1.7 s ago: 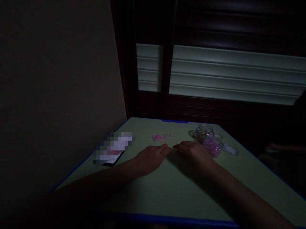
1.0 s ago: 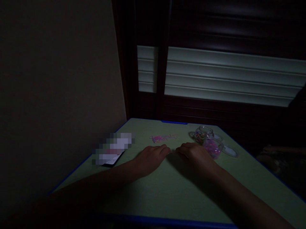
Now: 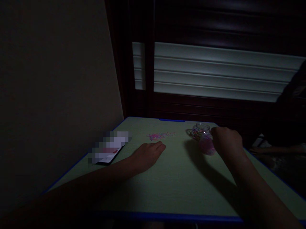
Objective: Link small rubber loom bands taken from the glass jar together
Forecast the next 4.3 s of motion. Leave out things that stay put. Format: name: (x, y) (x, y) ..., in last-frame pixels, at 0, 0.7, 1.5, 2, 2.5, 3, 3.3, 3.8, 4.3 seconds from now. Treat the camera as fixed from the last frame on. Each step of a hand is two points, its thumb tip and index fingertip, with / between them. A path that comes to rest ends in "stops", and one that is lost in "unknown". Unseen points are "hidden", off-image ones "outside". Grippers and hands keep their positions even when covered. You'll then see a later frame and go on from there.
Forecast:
small pink rubber loom band: hidden hidden hidden hidden hidden hidden hidden (157, 140) (161, 146)
left hand: (160, 152)/(162, 152) (160, 152)/(161, 153) (150, 140)/(150, 142) (153, 141)/(151, 142) (151, 141)/(150, 143) (152, 140)/(151, 141) (153, 139)/(152, 140) (155, 140)/(155, 141) (161, 144)/(161, 148)
right hand: (217, 135)/(215, 137) (202, 139)/(200, 137) (177, 152)/(176, 155) (177, 153)/(177, 157) (176, 153)/(177, 156) (177, 154)/(177, 158) (176, 154)/(177, 158) (177, 153)/(177, 157) (177, 151)/(175, 154)

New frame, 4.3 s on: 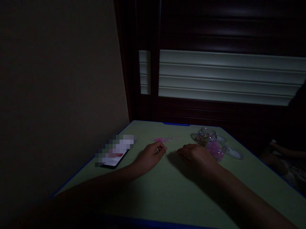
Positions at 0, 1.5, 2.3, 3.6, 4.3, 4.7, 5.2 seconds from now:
small pink rubber loom band: (166, 150) (172, 152) (189, 147) (215, 137) hidden hidden hidden
left hand: (166, 148)/(165, 152) (170, 153)/(169, 156) (166, 156)/(166, 157) (165, 157)/(164, 159) (161, 148)/(160, 150) (152, 144)/(153, 146) (149, 143)/(153, 143)
right hand: (182, 156)/(179, 159) (179, 156)/(177, 156) (193, 146)/(193, 150) (222, 140)/(218, 142) (184, 156)/(183, 161) stops

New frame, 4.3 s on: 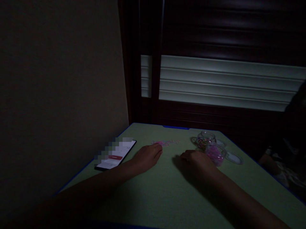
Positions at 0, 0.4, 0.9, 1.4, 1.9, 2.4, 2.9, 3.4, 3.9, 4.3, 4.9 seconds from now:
small pink rubber loom band: hidden hidden hidden hidden hidden (165, 149) (172, 155) (174, 156) (184, 154) (201, 142) (218, 142)
left hand: (160, 151)/(160, 154) (152, 147)/(153, 149) (149, 146)/(153, 146) (150, 147)/(154, 147) (154, 146)/(156, 147) (163, 154)/(163, 155) (169, 161)/(169, 161) stops
right hand: (184, 160)/(182, 165) (186, 158)/(184, 163) (185, 158)/(182, 163) (186, 160)/(183, 163) (186, 159)/(184, 162) (184, 159)/(182, 162) (179, 159)/(176, 161) (182, 160)/(180, 164) (189, 156)/(186, 159) (206, 146)/(206, 148) (224, 143)/(223, 145)

